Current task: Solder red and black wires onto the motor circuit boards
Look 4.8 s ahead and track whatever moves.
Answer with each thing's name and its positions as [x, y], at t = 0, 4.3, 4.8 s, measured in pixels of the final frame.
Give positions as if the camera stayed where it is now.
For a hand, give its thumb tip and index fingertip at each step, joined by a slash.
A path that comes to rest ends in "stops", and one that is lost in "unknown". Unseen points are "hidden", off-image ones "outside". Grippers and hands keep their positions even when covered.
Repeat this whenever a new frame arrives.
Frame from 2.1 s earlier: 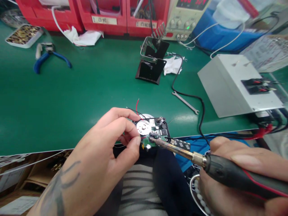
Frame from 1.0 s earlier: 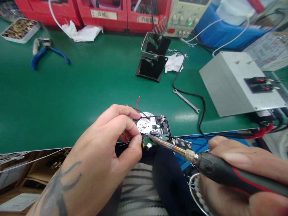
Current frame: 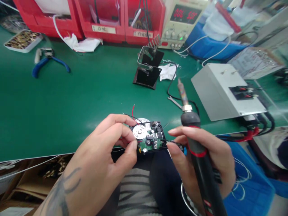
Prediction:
black and red soldering iron: [197, 147] hidden [233, 142]
left hand: [131, 139]/[134, 148] [124, 135]/[129, 146] [124, 129]/[127, 133]

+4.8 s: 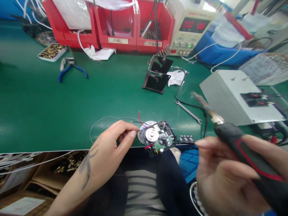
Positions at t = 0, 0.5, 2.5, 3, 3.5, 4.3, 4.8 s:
black and red soldering iron: [241, 146] [207, 139] hidden [232, 140] [204, 137] [226, 134] [222, 154]
left hand: [135, 130]/[137, 135] [134, 130]/[134, 133] [144, 136]/[147, 143] [144, 136]/[146, 143] [138, 125]/[134, 127] [150, 131]/[146, 135] [150, 130]/[148, 133]
right hand: [205, 148]/[242, 129] [178, 138]/[196, 125] unknown

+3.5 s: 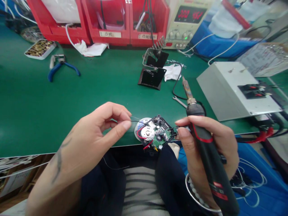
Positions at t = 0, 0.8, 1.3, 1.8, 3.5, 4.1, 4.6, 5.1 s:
black and red soldering iron: [201, 132] [224, 129] [220, 150] hidden hidden [269, 111] [224, 146] [222, 146]
left hand: [133, 123]/[130, 125] [146, 129]/[142, 132] [146, 128]/[143, 131] [146, 127]/[143, 131] [143, 125]/[141, 130] [143, 125]/[141, 131] [145, 125]/[141, 131] [145, 125]/[143, 132]
right hand: [177, 131]/[191, 118] [203, 133]/[225, 108] [232, 150]/[245, 137] unknown

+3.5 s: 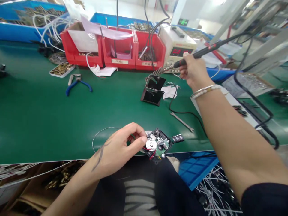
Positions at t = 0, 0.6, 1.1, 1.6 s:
black and red soldering iron: hidden [232, 131] [206, 155] [206, 155]

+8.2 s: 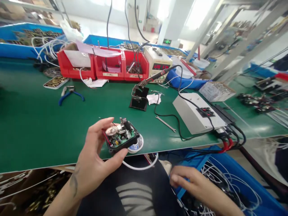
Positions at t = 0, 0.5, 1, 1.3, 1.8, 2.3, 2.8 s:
black and red soldering iron: [158, 76] [159, 79] [161, 84] [140, 127] [155, 132] [151, 133] [148, 130]
motor circuit board in black housing: [121, 136] [134, 139] [134, 138] [136, 139] stops
left hand: [125, 146]/[117, 121] [131, 150]/[127, 125] [130, 147]/[131, 143] [132, 150]/[134, 143] [132, 150]/[135, 145] [133, 151]/[137, 147] [128, 143]/[127, 136]

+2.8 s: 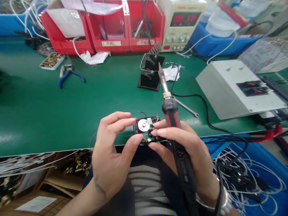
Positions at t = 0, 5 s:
left hand: [137, 134]/[136, 126] [140, 135]/[140, 132]

